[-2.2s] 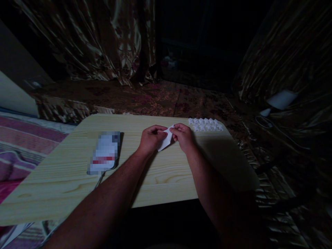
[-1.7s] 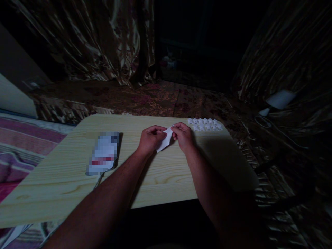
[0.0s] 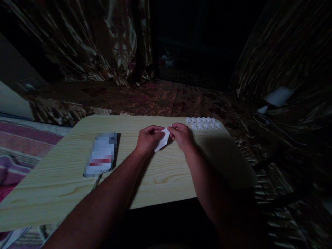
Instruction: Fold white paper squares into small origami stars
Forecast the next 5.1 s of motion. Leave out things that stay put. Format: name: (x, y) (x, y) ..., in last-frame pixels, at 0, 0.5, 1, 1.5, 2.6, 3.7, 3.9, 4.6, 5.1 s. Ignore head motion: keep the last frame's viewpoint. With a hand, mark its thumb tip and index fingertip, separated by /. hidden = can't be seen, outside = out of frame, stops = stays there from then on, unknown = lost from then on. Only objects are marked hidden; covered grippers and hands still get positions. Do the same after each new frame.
folded white paper: (163, 139) (163, 139) (163, 139) (161, 139) (159, 136) (157, 132) (159, 134) (158, 139) (159, 139)
left hand: (165, 134)/(163, 129) (166, 134)/(164, 129) (165, 134)/(163, 130) (163, 133)/(161, 129) (159, 131)/(157, 127) (156, 128)/(152, 127) (160, 131)/(159, 128) (161, 133)/(161, 130) (145, 124)/(144, 124)
right hand: (168, 128)/(169, 130) (170, 126)/(170, 130) (170, 124)/(171, 129) (164, 130)/(168, 134) (162, 133)/(165, 136) (163, 132)/(164, 133) (166, 132)/(166, 134) (163, 135)/(163, 137) (165, 136)/(165, 138)

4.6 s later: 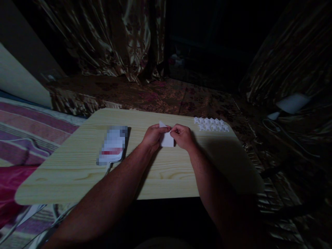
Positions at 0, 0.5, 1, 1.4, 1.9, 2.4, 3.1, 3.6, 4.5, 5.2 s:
left hand: (170, 130)/(170, 127) (156, 120)/(155, 120) (171, 129)/(168, 129) (169, 127)/(167, 128) (166, 126)/(164, 127) (169, 130)/(167, 130) (172, 132)/(171, 126) (170, 132)/(172, 126) (169, 130)/(172, 128) (173, 130)/(172, 125)
right hand: (172, 133)/(172, 134) (174, 134)/(174, 135) (173, 132)/(173, 132) (173, 133)/(173, 134) (173, 131)/(173, 131) (172, 133)/(172, 133) (173, 130)/(174, 129) (176, 130)/(175, 128) (176, 126)/(175, 129) (173, 129)/(174, 131)

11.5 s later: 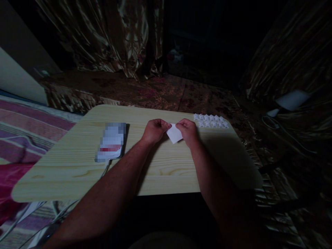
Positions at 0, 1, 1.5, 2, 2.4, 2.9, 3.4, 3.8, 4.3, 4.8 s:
folded white paper: (174, 133) (179, 130) (175, 129) (173, 133) (172, 133) (171, 139) (169, 140) (173, 136) stops
left hand: (173, 125)/(169, 128) (172, 131)/(171, 132) (172, 126)/(169, 130) (170, 129)/(169, 130) (170, 128)/(169, 130) (171, 130)/(171, 130) (170, 131)/(169, 132) (170, 131)/(169, 131) (173, 129)/(172, 130) (173, 128)/(171, 130)
right hand: (177, 125)/(179, 127) (182, 123)/(183, 124) (179, 122)/(180, 124) (176, 125)/(176, 125) (177, 126)/(177, 127) (175, 129)/(174, 130) (173, 132)/(172, 132) (177, 128)/(177, 129) (178, 127)/(178, 128) (175, 127)/(176, 129)

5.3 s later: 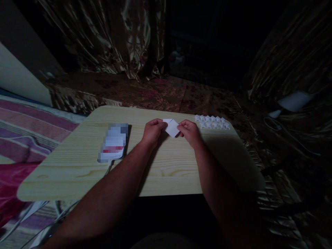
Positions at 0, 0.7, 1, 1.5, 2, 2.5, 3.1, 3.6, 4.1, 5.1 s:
left hand: (166, 124)/(164, 126) (168, 127)/(166, 122) (173, 129)/(170, 125) (169, 127)/(170, 123) (169, 126)/(168, 123) (168, 123)/(166, 122) (171, 126)/(168, 127) (174, 128)/(169, 117) (175, 130)/(175, 124) (178, 130)/(175, 128)
right hand: (178, 126)/(179, 127) (177, 125)/(179, 127) (177, 125)/(178, 126) (175, 127)/(175, 127) (177, 126)/(172, 123) (178, 128)/(173, 125) (178, 125)/(174, 123) (175, 127)/(176, 126) (176, 129)/(175, 121) (176, 128)/(177, 128)

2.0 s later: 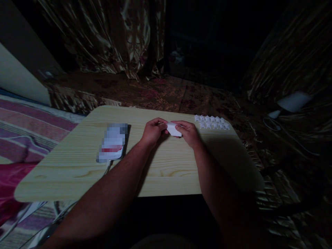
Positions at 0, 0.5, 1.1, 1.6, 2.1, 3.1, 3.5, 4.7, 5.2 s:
left hand: (168, 126)/(167, 124) (167, 123)/(165, 122) (170, 126)/(167, 127) (174, 128)/(168, 117) (174, 131)/(174, 124) (177, 130)/(175, 128) (177, 130)/(174, 128) (172, 128)/(171, 125) (174, 128)/(171, 125)
right hand: (176, 126)/(172, 123) (177, 128)/(172, 125) (178, 125)/(173, 124) (175, 127)/(175, 126) (175, 129)/(175, 121) (176, 128)/(176, 128) (176, 128)/(176, 128) (174, 127)/(177, 129) (176, 125)/(179, 128)

